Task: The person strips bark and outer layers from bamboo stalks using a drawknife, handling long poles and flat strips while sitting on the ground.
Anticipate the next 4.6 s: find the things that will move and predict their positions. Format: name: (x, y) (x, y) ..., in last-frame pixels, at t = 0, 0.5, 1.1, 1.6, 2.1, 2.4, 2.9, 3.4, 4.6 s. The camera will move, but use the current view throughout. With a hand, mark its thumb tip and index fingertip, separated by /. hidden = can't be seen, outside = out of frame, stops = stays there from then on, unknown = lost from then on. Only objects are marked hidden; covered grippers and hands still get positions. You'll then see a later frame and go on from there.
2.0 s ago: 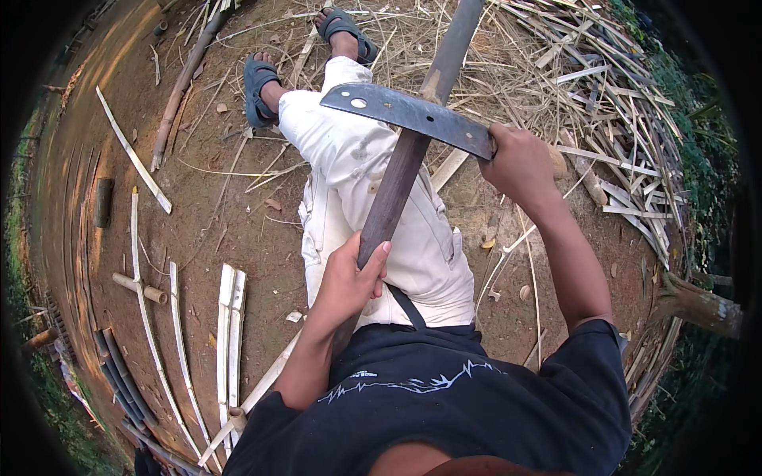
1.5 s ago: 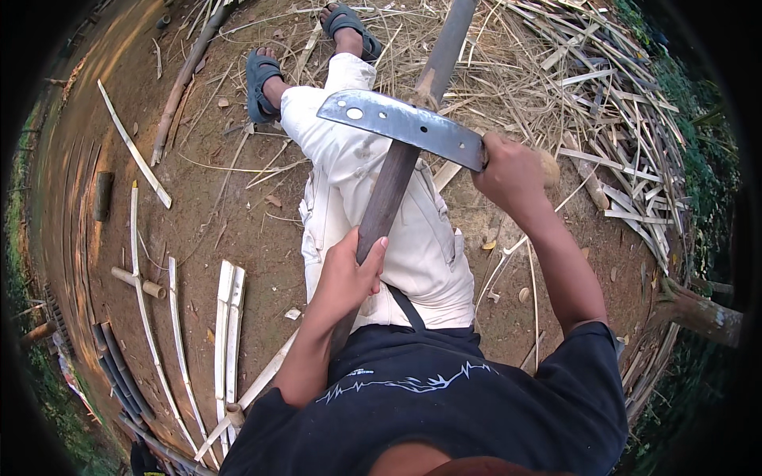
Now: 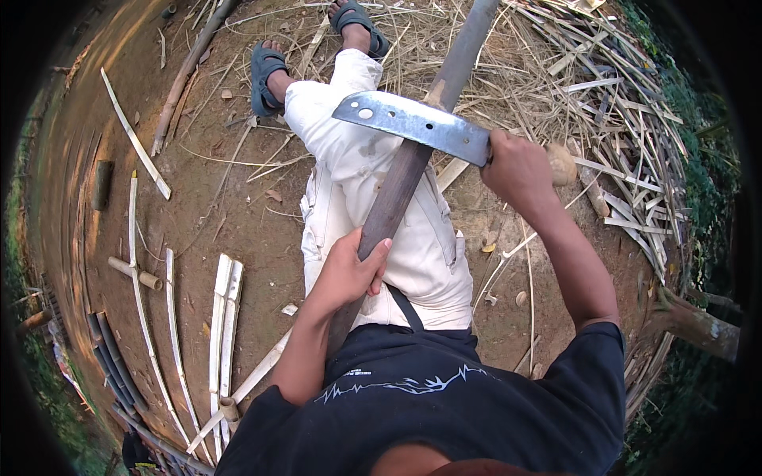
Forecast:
broad steel knife with wooden handle: (443, 132) (448, 125) (434, 144) (460, 104) (449, 123) (443, 136) (493, 76) (507, 163) (414, 182)
long split bamboo strip with dark bark: (405, 173) (402, 172) (398, 176) (402, 166) (405, 175) (407, 178) (407, 170) (379, 159) (366, 227)
left hand: (389, 245)/(383, 255) (391, 241)/(384, 250) (389, 238)/(383, 247) (388, 246)/(381, 256) (393, 244)/(384, 252) (396, 245)/(388, 253) (385, 260)/(378, 267) (341, 248)/(338, 261) (339, 294)/(339, 285)
right hand: (488, 166)/(493, 161) (498, 143)/(504, 142) (484, 163)/(488, 157) (499, 125)/(505, 128) (492, 153)/(499, 146) (492, 155)/(498, 151) (519, 104)/(529, 106) (497, 184)/(500, 197) (466, 174)/(469, 170)

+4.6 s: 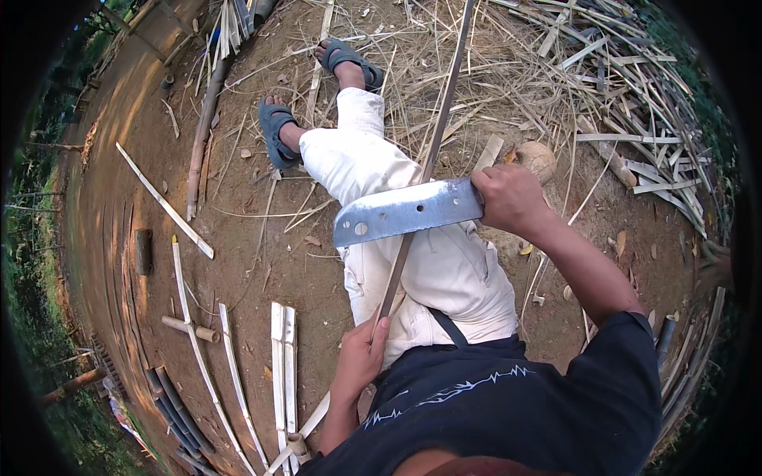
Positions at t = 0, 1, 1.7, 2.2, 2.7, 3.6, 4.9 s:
broad steel knife with wooden handle: (437, 205) (461, 133) (484, 103) (510, 89) (416, 258) (483, 130) (481, 121)
long split bamboo strip with dark bark: (401, 256) (375, 286) (380, 279) (376, 276) (404, 227) (407, 255) (388, 263)
left hand: (386, 323)/(386, 314) (335, 407)/(339, 414) (321, 407)/(325, 422) (301, 420)/(294, 439) (329, 397)/(312, 375) (373, 381)/(347, 353) (348, 388)/(327, 354)
right hand: (484, 186)/(486, 181) (494, 144)/(498, 138) (512, 128)/(514, 125) (523, 112)/(530, 113) (463, 251)/(464, 236) (503, 162)/(511, 158) (502, 132)/(508, 125)

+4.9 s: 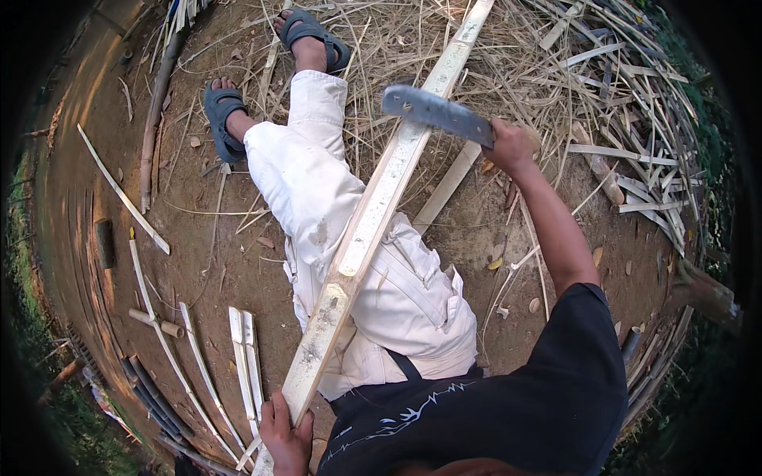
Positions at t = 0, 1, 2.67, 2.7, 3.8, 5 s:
broad steel knife with wooden handle: (460, 120) (500, 210) (494, 343) (494, 343) (494, 343) (497, 252)
long split bamboo strip with dark bark: (339, 289) (370, 258) (368, 260) (369, 247) (337, 235) (404, 198)
left hand: (304, 417)/(280, 390) (349, 351)/(323, 330) (298, 357)/(308, 314) (277, 376)/(298, 329) (323, 329)/(299, 314) (383, 296)/(362, 280)
right hand: (483, 137)/(491, 129) (485, 238)/(486, 249) (390, 165)/(368, 183) (386, 169)/(369, 186) (347, 201)/(321, 205) (493, 274)/(507, 261)

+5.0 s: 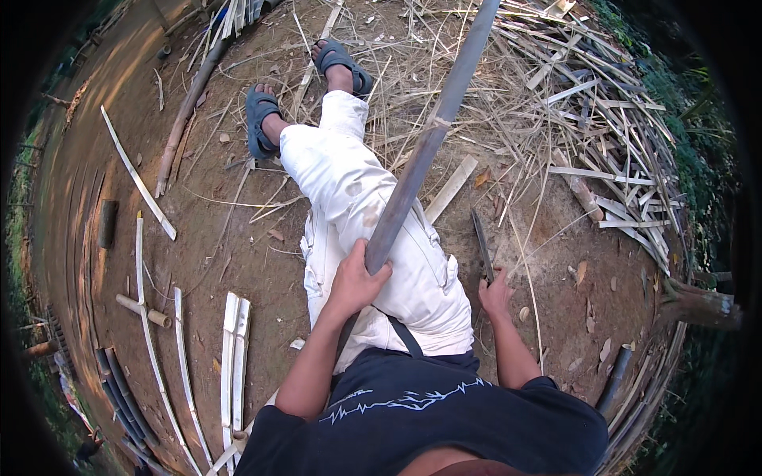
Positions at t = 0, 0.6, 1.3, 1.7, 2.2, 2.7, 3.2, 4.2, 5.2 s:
broad steel knife with wooden handle: (487, 262) (405, 257) (434, 209) (452, 180) (466, 167) (462, 161) (457, 161) (445, 235) (418, 245)
long split bamboo strip with dark bark: (412, 181) (409, 182) (430, 177) (421, 205) (427, 189) (418, 200) (415, 206) (436, 201) (405, 214)
left hand: (389, 265)/(370, 253) (376, 284)/(376, 268) (382, 291)/(382, 271) (382, 298)/(389, 276) (377, 309)/(383, 295) (367, 318)/(368, 309) (369, 320)/(365, 318) (370, 336)/(362, 318) (351, 352)/(347, 346)
right hand: (484, 281)/(496, 269) (447, 259)/(413, 250) (470, 224)/(447, 197) (481, 200)/(465, 173) (493, 194)/(479, 163) (481, 197)/(470, 165) (478, 185)/(466, 154) (487, 232)/(467, 205) (447, 249)/(425, 222)

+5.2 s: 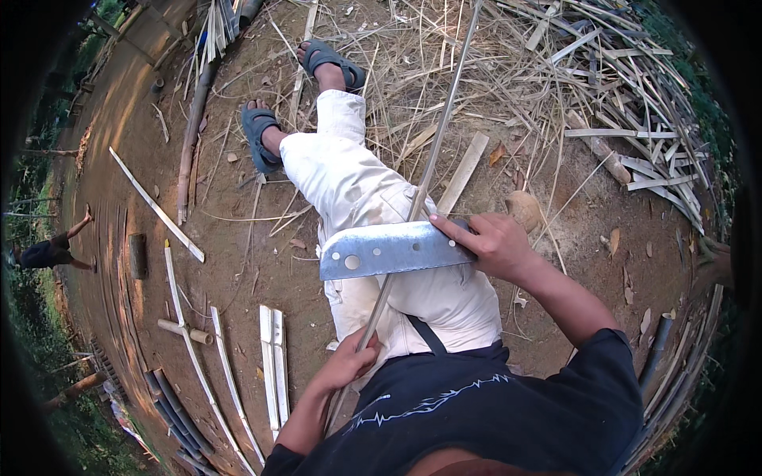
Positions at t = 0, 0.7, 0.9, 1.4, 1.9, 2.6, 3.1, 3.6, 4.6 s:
broad steel knife with wooden handle: (426, 246) (462, 149) (428, 236) (462, 162) (474, 110) (518, 196) (533, 204) stops
long split bamboo strip with dark bark: (417, 208) (414, 225) (405, 253) (410, 235) (407, 230) (390, 217) (411, 207) (386, 201) (360, 191)
left hand: (376, 356)/(372, 350) (370, 356)/(364, 352) (373, 364)/(368, 360) (371, 368)/(367, 361) (357, 377)/(361, 369) (346, 351)/(378, 350) (393, 324)/(365, 310) (377, 325)/(348, 318) (322, 373)/(347, 387)
right hand: (465, 241)/(435, 218) (480, 182)/(468, 147) (467, 222)/(444, 191) (494, 167)/(479, 143) (497, 125)/(486, 105) (512, 220)/(530, 207) (414, 162)/(409, 163) (410, 128)/(386, 139) (358, 57)/(353, 65)

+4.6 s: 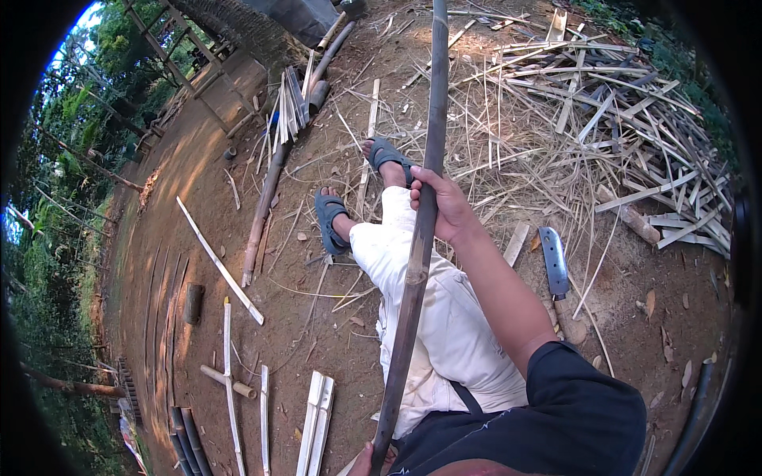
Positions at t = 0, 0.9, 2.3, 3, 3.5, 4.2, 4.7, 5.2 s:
broad steel knife with wooden handle: (557, 280) (556, 280) (568, 268) (463, 283) (482, 226) (464, 270) (468, 166) (470, 140)
long split bamboo strip with dark bark: (417, 276) (421, 285) (418, 301) (439, 320) (436, 303) (441, 323) (434, 306) (438, 292)
left hand: (364, 434)/(385, 450) (414, 198)/(443, 226) (413, 385)/(416, 410) (437, 406)/(427, 415) (432, 409)/(420, 421) (427, 419)/(416, 426) stops
right hand: (416, 167)/(412, 172) (551, 307)/(547, 313) (567, 285)/(570, 294) (506, 290)/(511, 280) (514, 242)/(524, 234) (495, 250)/(498, 241) (491, 177)/(498, 174) (493, 150)/(497, 142)

